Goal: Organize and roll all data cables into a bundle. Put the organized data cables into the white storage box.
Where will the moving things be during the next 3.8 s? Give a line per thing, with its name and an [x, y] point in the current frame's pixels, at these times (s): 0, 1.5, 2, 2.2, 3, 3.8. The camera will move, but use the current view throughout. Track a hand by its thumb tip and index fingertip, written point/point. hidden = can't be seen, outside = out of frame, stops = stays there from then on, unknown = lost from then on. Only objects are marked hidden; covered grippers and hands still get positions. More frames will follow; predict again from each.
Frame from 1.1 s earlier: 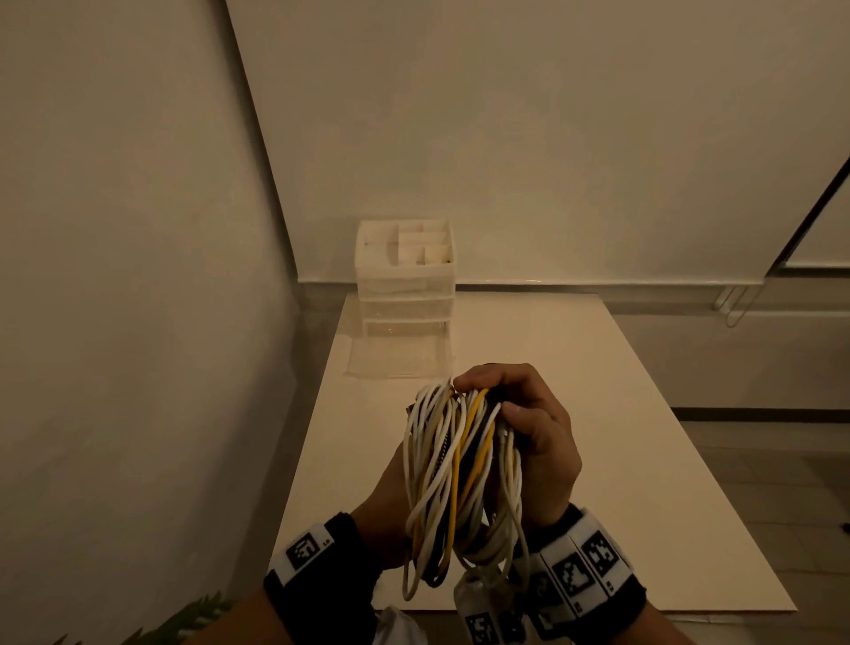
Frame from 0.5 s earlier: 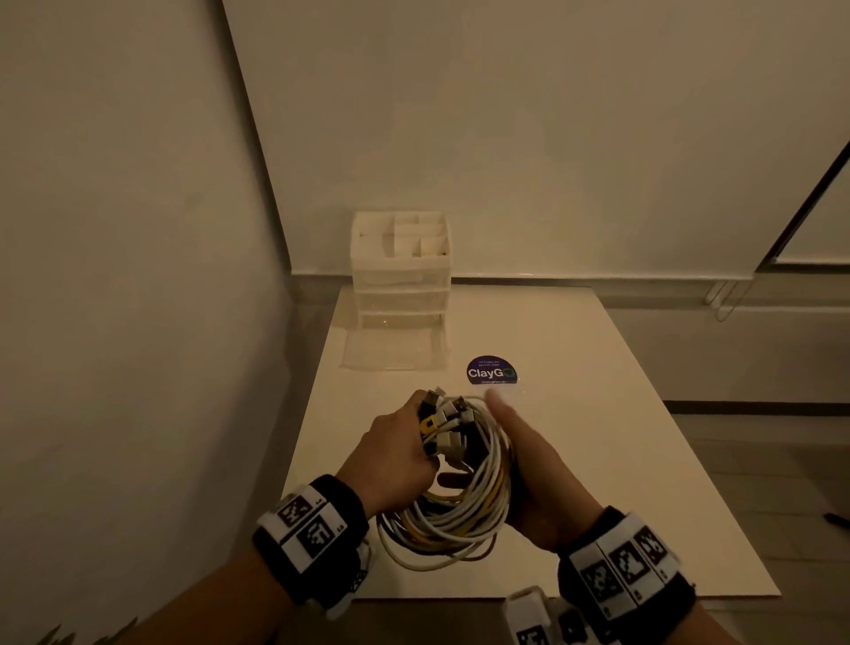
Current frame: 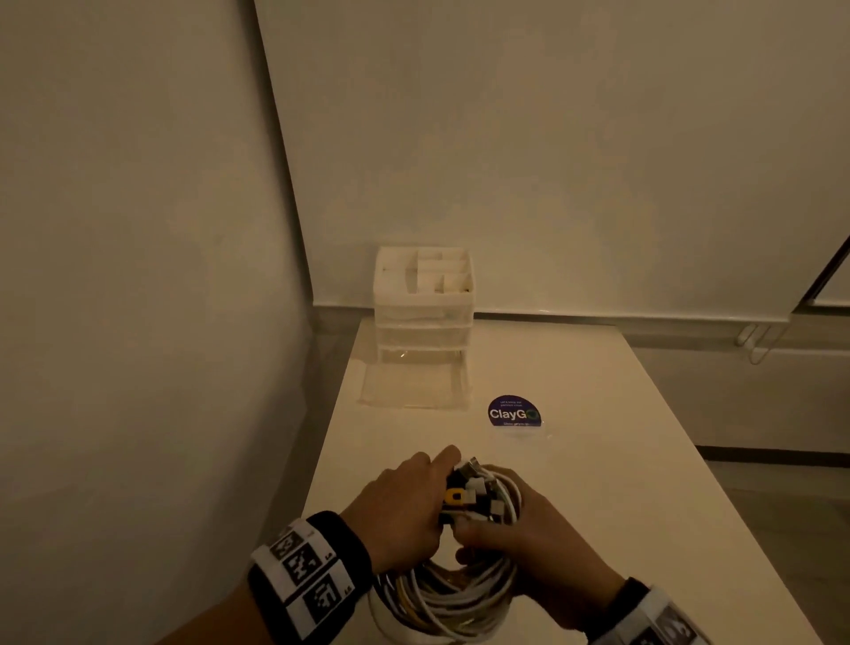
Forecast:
coiled bundle of white, yellow and black cables: [449, 559] [481, 510] [444, 490] [431, 470] [430, 410] [419, 392]
left hand: [440, 515]/[460, 474] [467, 524]/[500, 469] [420, 488]/[473, 447] [425, 445]/[477, 394] [425, 395]/[430, 381] [423, 383]/[429, 357]
right hand: [451, 538]/[459, 481] [451, 520]/[458, 489] [431, 498]/[433, 464] [431, 461]/[434, 421] [429, 379]/[434, 350] [418, 366]/[425, 349]

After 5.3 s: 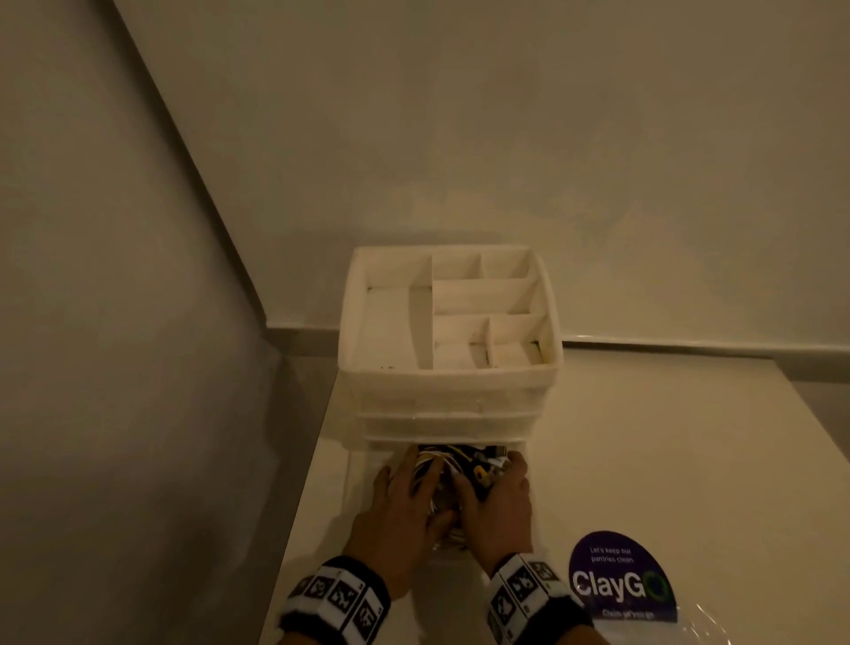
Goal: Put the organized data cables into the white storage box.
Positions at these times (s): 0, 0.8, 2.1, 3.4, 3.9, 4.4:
coiled bundle of white, yellow and black cables: [454, 485] [453, 484] [450, 470] [451, 450] stops
clear plastic drawer: [436, 503] [436, 503] [436, 503] [442, 481] [446, 474] [449, 465]
left hand: [453, 507]/[440, 454] [446, 485]/[430, 438] [480, 554]/[473, 478] [379, 441]/[374, 404] [362, 491]/[368, 415] [392, 484]/[383, 411]
right hand: [457, 476]/[502, 453] [449, 518]/[489, 452] [515, 439]/[511, 384] [513, 435]/[509, 409] [540, 512]/[521, 422] [506, 496]/[525, 416]

